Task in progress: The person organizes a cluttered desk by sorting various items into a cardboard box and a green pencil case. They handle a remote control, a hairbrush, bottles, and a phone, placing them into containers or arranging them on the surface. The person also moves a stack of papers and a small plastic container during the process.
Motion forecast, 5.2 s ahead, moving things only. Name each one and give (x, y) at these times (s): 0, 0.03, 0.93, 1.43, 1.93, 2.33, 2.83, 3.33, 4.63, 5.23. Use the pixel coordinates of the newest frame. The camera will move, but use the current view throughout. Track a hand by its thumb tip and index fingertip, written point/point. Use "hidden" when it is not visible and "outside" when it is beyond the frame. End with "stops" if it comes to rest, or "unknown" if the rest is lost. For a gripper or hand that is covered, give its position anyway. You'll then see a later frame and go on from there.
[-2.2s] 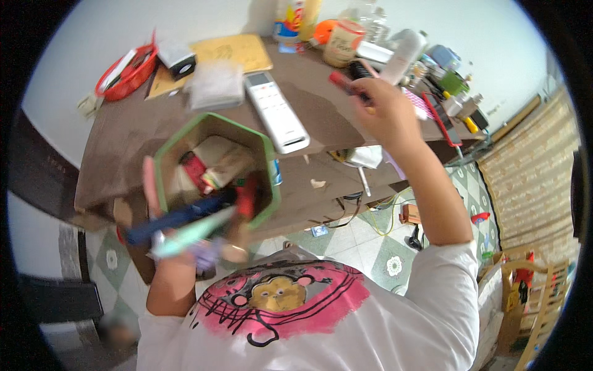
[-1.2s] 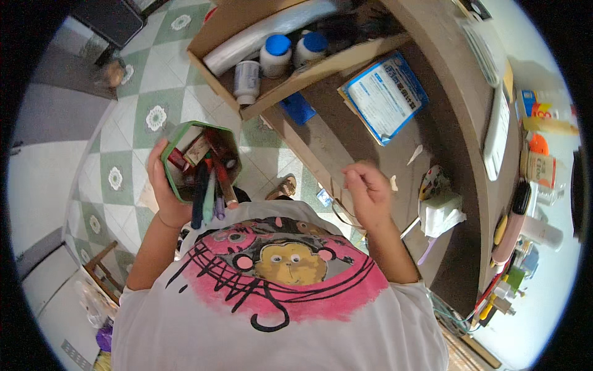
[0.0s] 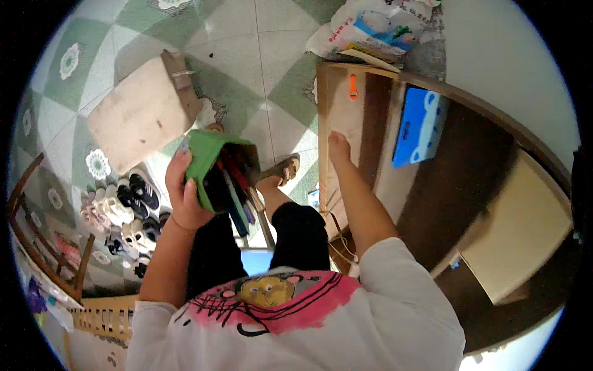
green hexagonal pen holder: (219, 169) (222, 164) (235, 111) (191, 152) outside (464, 359) (487, 358) (457, 360) (449, 350) (445, 344)
orange plastic opener: (353, 87) (353, 87) (333, 90) (188, 230) hidden hidden outside outside outside (451, 369)
round tan makeup puff: (466, 349) (466, 349) (466, 349) (466, 349) (466, 349) (466, 349) (466, 349) (468, 347) (455, 348) (455, 338)
round tan makeup puff: hidden hidden hidden hidden hidden hidden outside hidden outside (447, 341)
white cosmetic tube: (454, 357) (454, 357) (454, 357) (454, 357) (454, 357) (454, 357) (454, 357) (454, 357) (454, 357) (460, 344)
left hand: (217, 185)/(189, 169) (216, 177)/(195, 162) (212, 124)/(210, 105) (203, 168)/(154, 167) unknown
right hand: (328, 135)/(332, 132) (330, 130)/(334, 127) (335, 99)/(338, 101) (261, 183)/(247, 171) outside outside (445, 370)/(449, 370) (460, 352)/(465, 352) outside (452, 346)/(456, 344)

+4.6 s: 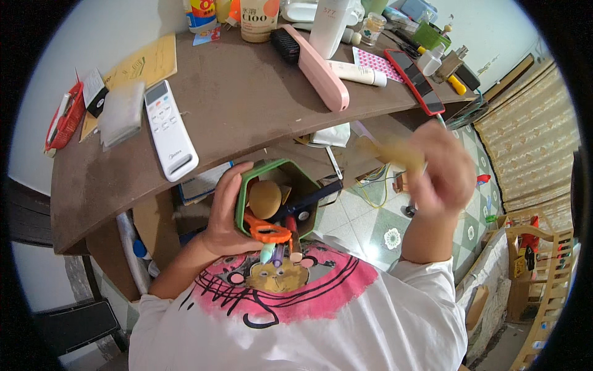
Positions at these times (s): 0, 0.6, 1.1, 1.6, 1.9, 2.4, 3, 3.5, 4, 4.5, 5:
green hexagonal pen holder: (277, 200) (282, 196) (271, 201) (267, 203) (263, 212) (241, 221) (251, 217) (247, 211) (249, 214) (237, 222) (232, 231)
orange plastic opener: (265, 229) (273, 223) (271, 225) (270, 211) (260, 218) (236, 227) (246, 224) (245, 218) (255, 216) (253, 201) (231, 232)
round tan makeup puff: (265, 198) (262, 190) (252, 192) hidden hidden hidden hidden hidden hidden hidden hidden
round tan makeup puff: (397, 154) (283, 187) (270, 188) hidden hidden hidden hidden hidden hidden hidden hidden
white cosmetic tube: (357, 73) (336, 68) (331, 190) (260, 188) (250, 186) (238, 189) (251, 185) (245, 179) (238, 185) (232, 191) (235, 203)
pink hairbrush: (313, 68) (313, 68) (313, 68) (313, 68) (313, 68) (309, 63) (293, 64) stops
gray squeeze tube: (348, 36) (348, 36) (348, 36) (348, 36) (348, 36) (348, 36) (386, 30) (417, 27) (298, 180) (217, 234) (198, 219)
left hand: (276, 235)/(246, 170) (275, 228)/(245, 167) (273, 236)/(238, 172) (268, 230)/(236, 177) (266, 256)/(228, 184) (255, 264)/(202, 192) (264, 256)/(211, 191) (259, 242)/(209, 189) (257, 241)/(215, 184) (254, 255)/(202, 194) (240, 267)/(190, 203)
right hand: (383, 159)/(390, 140) (354, 76)/(348, 67) (338, 200)/(327, 171) (286, 195)/(276, 179) (272, 190)/(267, 177) (323, 98)/(331, 78) (342, 40)/(342, 36) (443, 58)/(427, 49) (269, 219)/(253, 173) (243, 232)/(223, 213) (216, 210)/(208, 194)

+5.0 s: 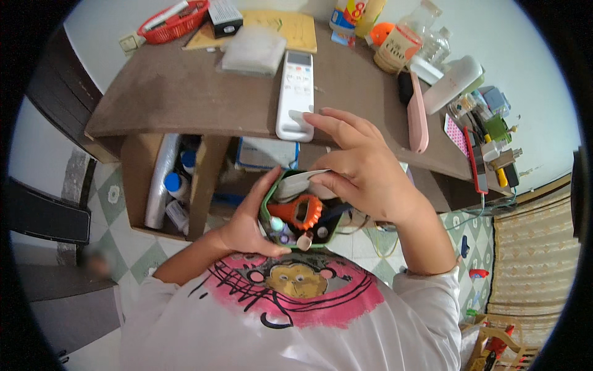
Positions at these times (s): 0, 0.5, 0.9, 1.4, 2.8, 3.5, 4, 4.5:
green hexagonal pen holder: (299, 211) (277, 182) (312, 116) (399, 134) (344, 33) (353, 61) (352, 63) (358, 61)
orange plastic opener: (298, 211) (271, 161) (367, 68) hidden hidden hidden hidden hidden
white cosmetic tube: (322, 188) (317, 116) (382, 25) hidden hidden (390, 29) (389, 29) hidden
gray squeeze tube: (296, 184) (269, 120) (357, 13) (456, 78) outside (370, 16) stops
black and white box: (225, 17) (225, 17) (225, 17) (248, 23) (282, 12) stops
yellow notebook: (269, 30) (269, 30) (269, 30) (269, 30) (249, 31) (267, 33) outside (140, 6)
left hand: (286, 246)/(273, 166) (254, 238)/(241, 113) (276, 146)/(280, 37) (231, 25)/(254, 13) (207, 18)/(200, 39) (213, 13)/(211, 27) outside unknown
right hand: (322, 184)/(323, 168) (326, 242)/(328, 185) (363, 136)/(381, 126) (433, 158)/(449, 158) (354, 21)/(368, 28) (366, 63)/(377, 63) (363, 64)/(375, 64) (372, 114)/(342, 108)

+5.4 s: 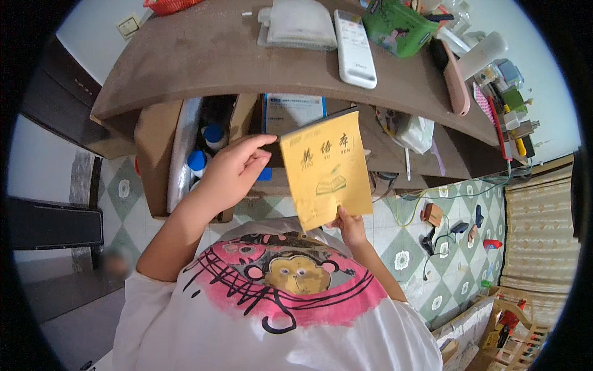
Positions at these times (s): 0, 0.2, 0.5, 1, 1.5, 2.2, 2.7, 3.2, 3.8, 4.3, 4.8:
green hexagonal pen holder: (400, 26) (400, 26) (400, 26) (400, 26) (400, 26) (400, 26) (394, 25) outside outside stops
orange plastic opener: hidden hidden hidden hidden hidden (425, 3) (422, 5) hidden hidden outside outside
yellow notebook: (326, 170) (325, 157) (303, 113) (289, 115) (291, 125) stops
left hand: (265, 164)/(275, 144) (273, 195)/(285, 176) (262, 210)/(271, 195) (252, 210)/(263, 195) outside outside outside (228, 2)/outside (255, 11)/(246, 3) (262, 10)/(253, 5) (262, 6)/(253, 2)
right hand: (340, 206)/(333, 202) (335, 191)/(328, 188) (309, 131)/(300, 131) (295, 129)/(294, 143) (374, 174)/(376, 175) (439, 141)/(441, 138) (412, 44)/(416, 23) outside outside outside outside

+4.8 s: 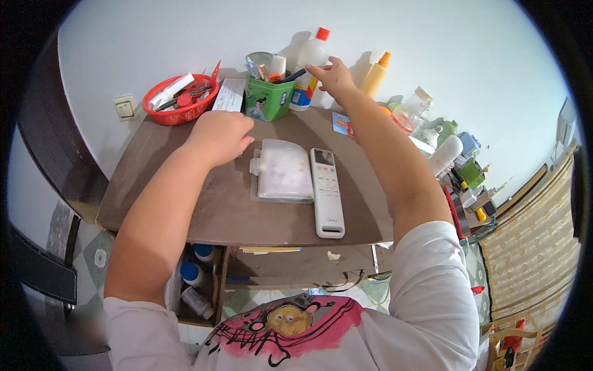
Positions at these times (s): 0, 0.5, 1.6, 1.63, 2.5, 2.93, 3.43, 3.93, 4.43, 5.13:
yellow spray bottle: (373, 79) (363, 88) (327, 72) stops
blue plastic card: (343, 124) (343, 124) (336, 125) (336, 125) (342, 131) (378, 172) (359, 284) (399, 237) (370, 193) (370, 193)
C100 drink bottle: (410, 111) (410, 111) (410, 111) (410, 111) (410, 111) (410, 111) (410, 111) (410, 111) (410, 111) (359, 98)
left hand: (249, 139)/(241, 133) (247, 139)/(238, 135) (246, 140)/(237, 137) (246, 140)/(237, 137) (248, 141)/(243, 136) (255, 132)/(261, 123) (339, 290)/(352, 273) (391, 237)/(389, 232) (391, 124)/(369, 93) (351, 67)/(336, 61)
right hand: (309, 65)/(330, 64) (369, 69)/(387, 73) (342, 135)/(340, 129) (344, 136)/(341, 130) (350, 124)/(347, 120) (386, 176)/(387, 168) (358, 289)/(375, 283) (415, 259)/(427, 253) (431, 214)/(437, 208) (424, 216)/(429, 211)

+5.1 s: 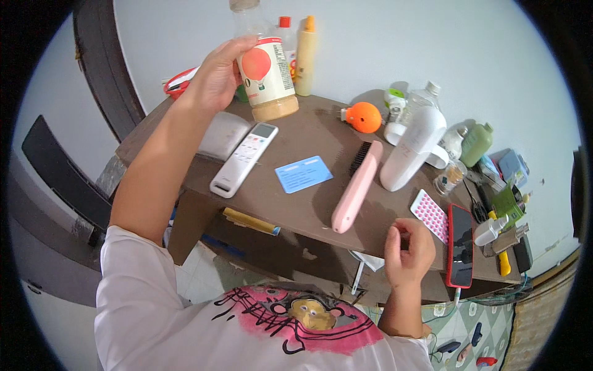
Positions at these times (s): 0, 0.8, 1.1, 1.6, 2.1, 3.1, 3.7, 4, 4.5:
C100 drink bottle: (263, 65) (150, 111) stops
orange plug-in mosquito repeller: (362, 117) (362, 117) (360, 118) (340, 94) (333, 87) (327, 83) stops
green and white mosquito repeller: (395, 102) (395, 102) (395, 102) hidden hidden (374, 97) (349, 88) stops
tall white bottle: (412, 148) (412, 148) (412, 148) (412, 148) (412, 148) (412, 148) (412, 148) (412, 148) (414, 134)
left hand: (251, 40)/(263, 39) (149, 114)/(129, 100) (189, 162)/(182, 137) (204, 151)/(197, 126) (204, 149)/(198, 125) (204, 148)/(197, 125) (202, 151)/(199, 130) (232, 228)/(235, 204) (238, 210)/(237, 196)
right hand: (391, 230)/(399, 226) (345, 128)/(356, 119) (363, 125)/(369, 110) (341, 102)/(339, 90) (351, 92)/(330, 82) (364, 75)/(381, 88) (355, 200)/(384, 174) (356, 205)/(392, 175) (397, 139)/(422, 130)

